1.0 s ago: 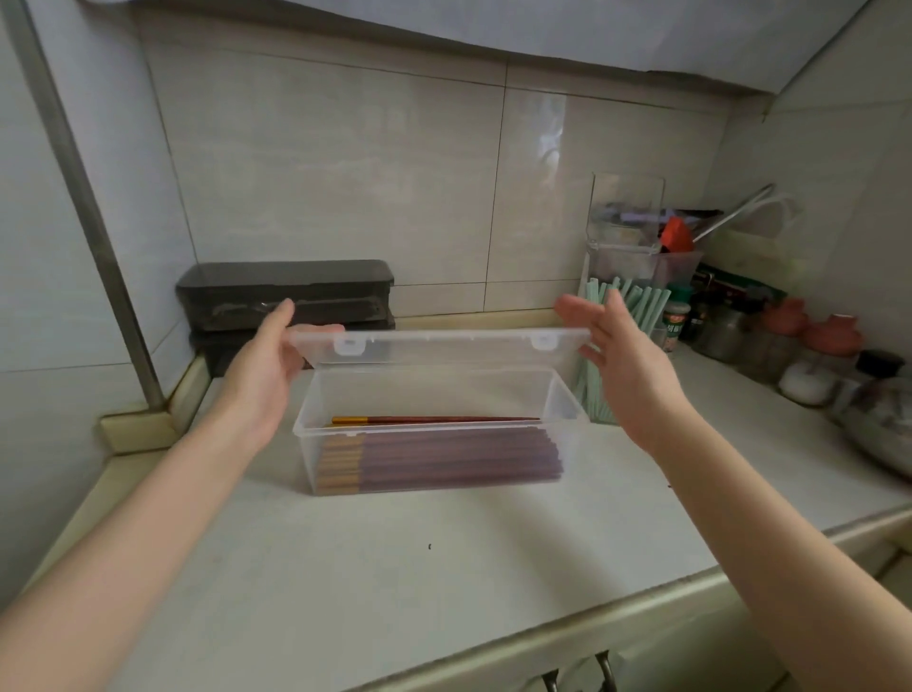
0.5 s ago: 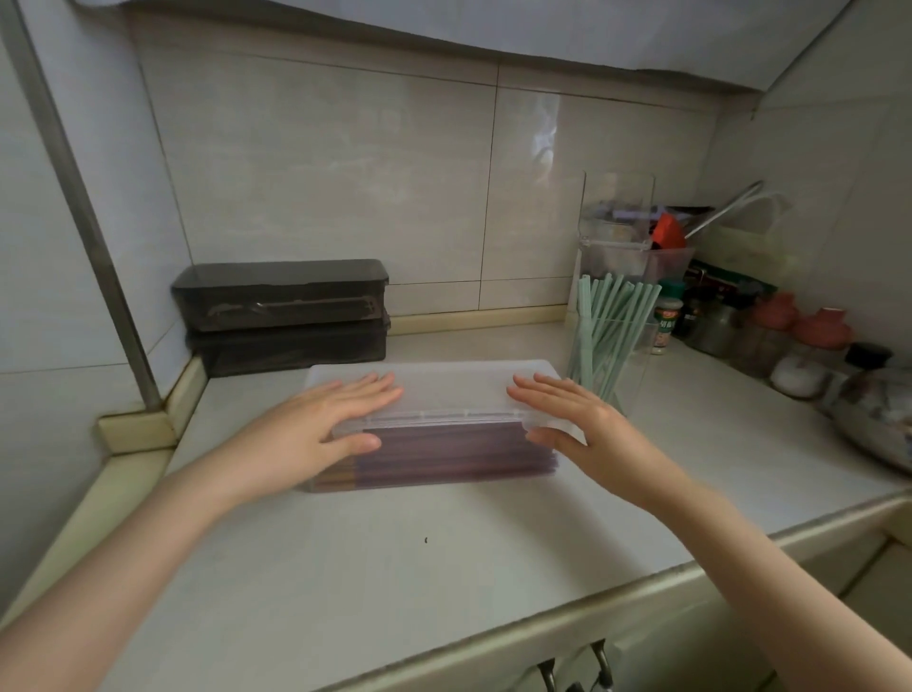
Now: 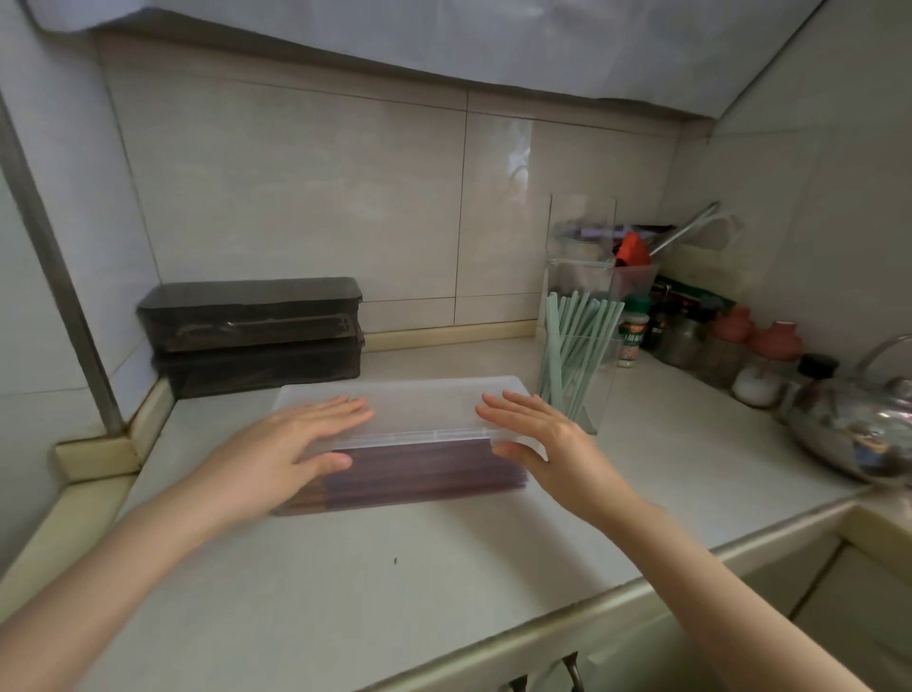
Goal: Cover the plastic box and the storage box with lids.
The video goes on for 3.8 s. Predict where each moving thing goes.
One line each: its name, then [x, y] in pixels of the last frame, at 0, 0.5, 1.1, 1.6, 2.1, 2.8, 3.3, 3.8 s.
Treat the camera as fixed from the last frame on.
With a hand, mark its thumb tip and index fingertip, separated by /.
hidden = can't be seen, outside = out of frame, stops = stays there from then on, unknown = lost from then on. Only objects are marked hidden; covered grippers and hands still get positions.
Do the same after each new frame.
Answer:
translucent rectangular plastic box lid: [406, 411] [503, 383] stops
tall clear storage box with green chopsticks: [576, 364] [576, 359] [590, 393] stops
clear flip lid of tall storage box: [581, 245] [581, 245] [581, 245] [588, 246] [599, 237] [617, 257] [612, 319] [602, 324]
left hand: [376, 462]/[386, 405] [546, 362]/[534, 321] [531, 222]/[517, 251] [530, 195]/[549, 220] [585, 174]/[569, 191] [628, 255]/[612, 205] [583, 355]/[601, 261] [586, 374]/[551, 295]
right hand: [492, 443]/[475, 400] [582, 356]/[579, 348] [591, 393]/[591, 390] [679, 229]/[677, 220] [661, 209]/[637, 215] [653, 296]/[646, 273] [661, 378]/[639, 348] [634, 364]/[638, 338]

